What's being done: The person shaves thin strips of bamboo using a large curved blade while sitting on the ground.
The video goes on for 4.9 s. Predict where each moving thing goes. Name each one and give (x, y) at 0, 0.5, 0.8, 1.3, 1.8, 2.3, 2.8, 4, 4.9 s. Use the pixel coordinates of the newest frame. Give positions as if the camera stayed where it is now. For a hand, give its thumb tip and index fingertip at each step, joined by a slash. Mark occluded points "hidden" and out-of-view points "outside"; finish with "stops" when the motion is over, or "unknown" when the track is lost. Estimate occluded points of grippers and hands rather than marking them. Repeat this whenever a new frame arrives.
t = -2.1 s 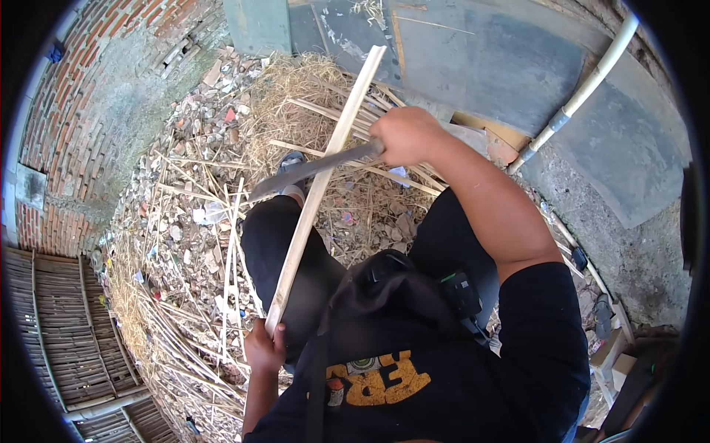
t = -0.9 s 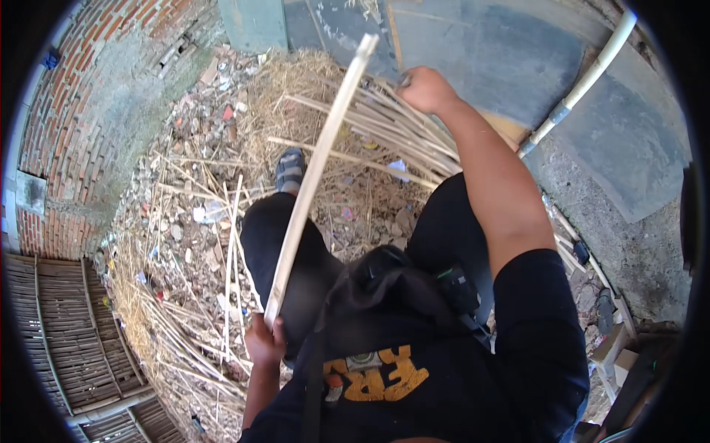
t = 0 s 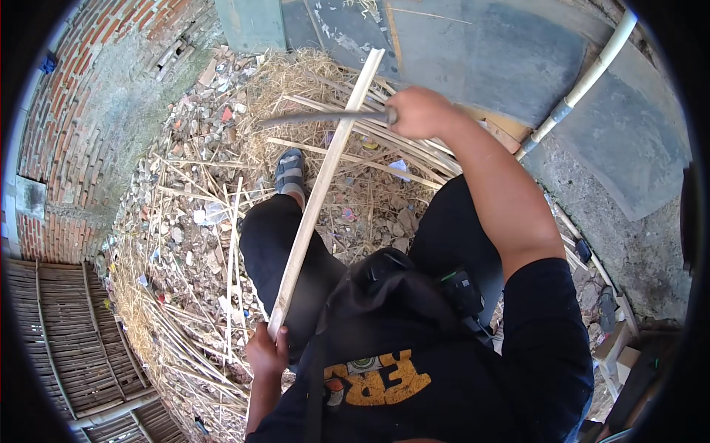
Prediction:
long flat bamboo strip: (319, 190) (307, 181) (316, 176) (309, 176) (298, 171) (304, 177) (318, 190) (319, 179) (325, 179)
large curved machete: (328, 115) (375, 78) (305, 171) (305, 158) (312, 131) (332, 83) (338, 103) (350, 72) (413, 57)
right hand: (396, 129)/(395, 119) (408, 100)/(407, 89) (383, 150)/(377, 141) (386, 147)/(377, 137) (389, 137)/(385, 127) (394, 115)/(389, 104) (400, 124)/(397, 115) (409, 101)/(406, 88) (426, 84)/(423, 74)

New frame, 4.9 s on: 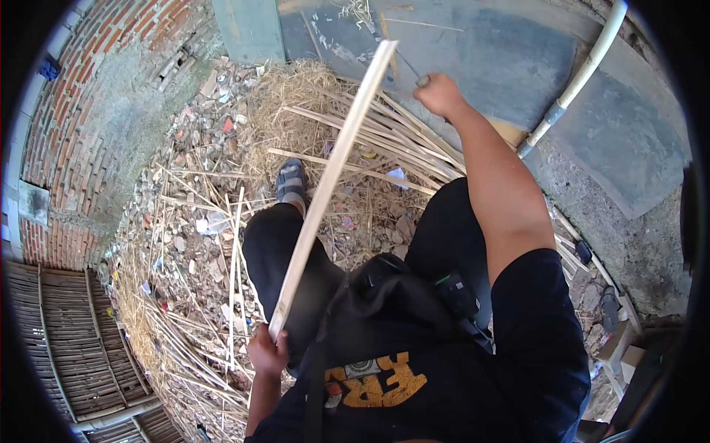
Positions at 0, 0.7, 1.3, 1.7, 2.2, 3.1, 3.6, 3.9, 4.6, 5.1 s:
long flat bamboo strip: (325, 188) (308, 193) (282, 175) (299, 184) (313, 186) (314, 196) (317, 193) (315, 191) (319, 195) (311, 186)
large curved machete: (408, 66) (416, 67) (345, 36) (305, 164) (299, 167) (298, 182) (303, 172) (376, 90) (324, 124) (314, 138)
left hand: (285, 328)/(271, 334) (287, 342)/(289, 346) (280, 337)/(280, 338) (279, 331)/(278, 337) (286, 331)/(283, 340) (284, 328)/(280, 335) (282, 331)/(277, 339) (282, 328)/(276, 334) stops
right hand: (422, 93)/(418, 84) (416, 97)/(427, 96) (389, 84)/(404, 79) (364, 163)/(371, 146) (363, 167)/(367, 151) (369, 164)/(366, 157) (377, 157)/(374, 148) (401, 112)/(401, 100) (391, 138)/(386, 132) (385, 141)/(377, 134)

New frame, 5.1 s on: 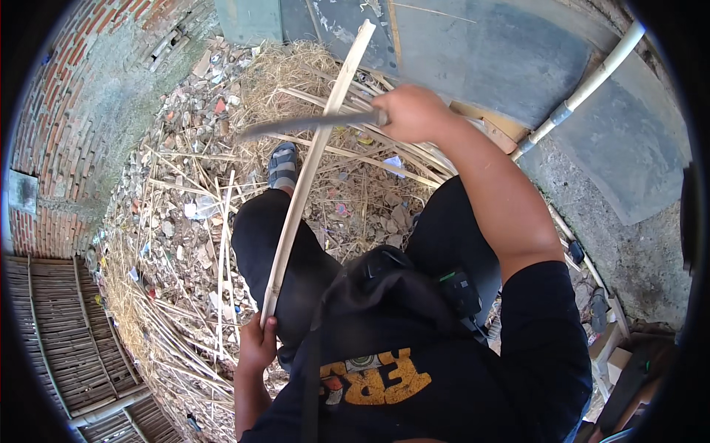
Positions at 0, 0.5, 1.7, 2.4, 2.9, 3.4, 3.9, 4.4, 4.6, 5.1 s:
long flat bamboo strip: (307, 172) (309, 172) (310, 177) (310, 189) (307, 187) (309, 180) (308, 180) (306, 180) (308, 176) (307, 174)
large curved machete: (314, 121) (315, 115) (359, 85) (320, 106) (327, 86) (345, 64) (299, 179) (308, 152) (352, 45) (356, 69)
left hand: (273, 317)/(273, 324) (273, 316)/(270, 325) (271, 327)/(271, 334) (263, 336)/(262, 345) (264, 332)/(264, 341) stops
right hand: (390, 128)/(382, 120) (390, 124)/(386, 116) (396, 114)/(392, 109) (399, 116)/(386, 108) (402, 108)/(392, 97) (410, 96)/(403, 84) (380, 147)/(370, 143) (387, 139)/(380, 130) (405, 94)/(400, 82) (408, 96)/(404, 87)

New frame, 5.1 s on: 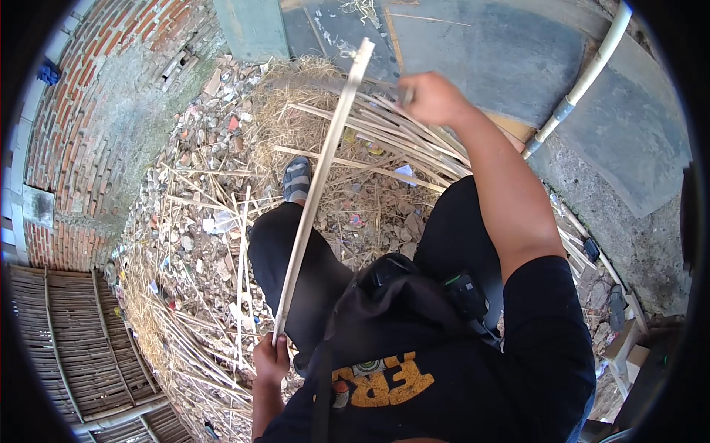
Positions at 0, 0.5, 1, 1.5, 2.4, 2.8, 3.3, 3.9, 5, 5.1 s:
large curved machete: (353, 84) (321, 143) (324, 135) (336, 94) (305, 149) (322, 108) (338, 92) (313, 141) (312, 138) (306, 175)
left hand: (282, 337)/(281, 347) (280, 339)/(279, 346) (275, 344)/(276, 350) (279, 339)/(280, 346) (284, 333)/(289, 342) (290, 328)/(286, 335) stops
right hand: (405, 106)/(401, 97) (400, 129)/(389, 123) (398, 131)/(394, 120) (406, 112)/(397, 97) (379, 137)/(378, 127) (378, 133)/(379, 120) (388, 122)/(390, 111) (376, 145)/(372, 134) (382, 140)/(375, 131) (382, 159)/(371, 151)

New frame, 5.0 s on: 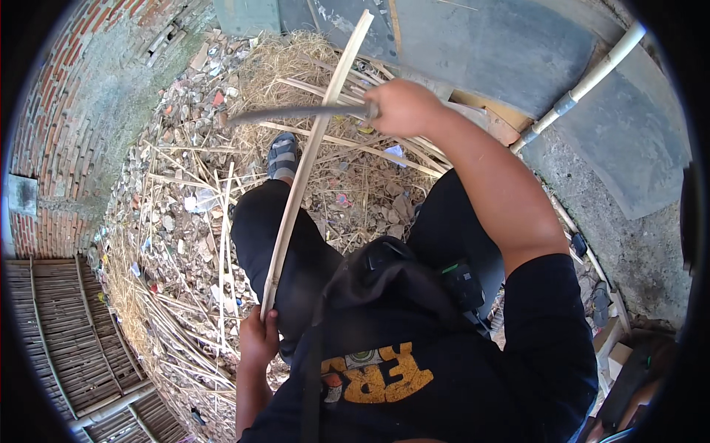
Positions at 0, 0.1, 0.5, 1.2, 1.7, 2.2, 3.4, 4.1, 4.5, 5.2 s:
long flat bamboo strip: (306, 164) (311, 168) (313, 176) (311, 176) (306, 172) (297, 164) (318, 174) (325, 169) (313, 164) (320, 165)
large curved machete: (305, 111) (296, 150) (325, 90) (298, 152) (301, 132) (290, 133) (297, 155) (337, 72) (384, 65) (393, 56)
right hand: (380, 117)/(373, 107) (379, 137)/(368, 128) (391, 107)/(386, 98) (378, 145)/(374, 136) (377, 137)/(373, 126) (372, 135)/(371, 129) (381, 139)/(371, 129) (409, 103)/(402, 99) (407, 94)/(408, 89) (408, 82)/(409, 74)

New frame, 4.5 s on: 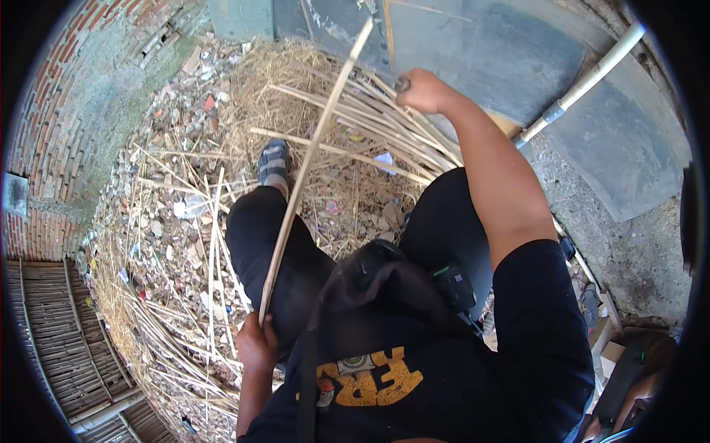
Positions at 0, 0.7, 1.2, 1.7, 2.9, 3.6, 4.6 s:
long flat bamboo strip: (304, 171) (312, 172) (309, 177) (302, 160) (296, 161) (278, 163) (274, 165)
large curved machete: (377, 73) (386, 65) (387, 68) (332, 81) (324, 60) (316, 76) (309, 81)
right hand: (398, 102)/(400, 97) (400, 90)/(400, 82) (404, 96)/(403, 87) (385, 114)/(385, 105) (386, 95)/(383, 89) (379, 110)/(377, 92) (384, 99)/(386, 85)

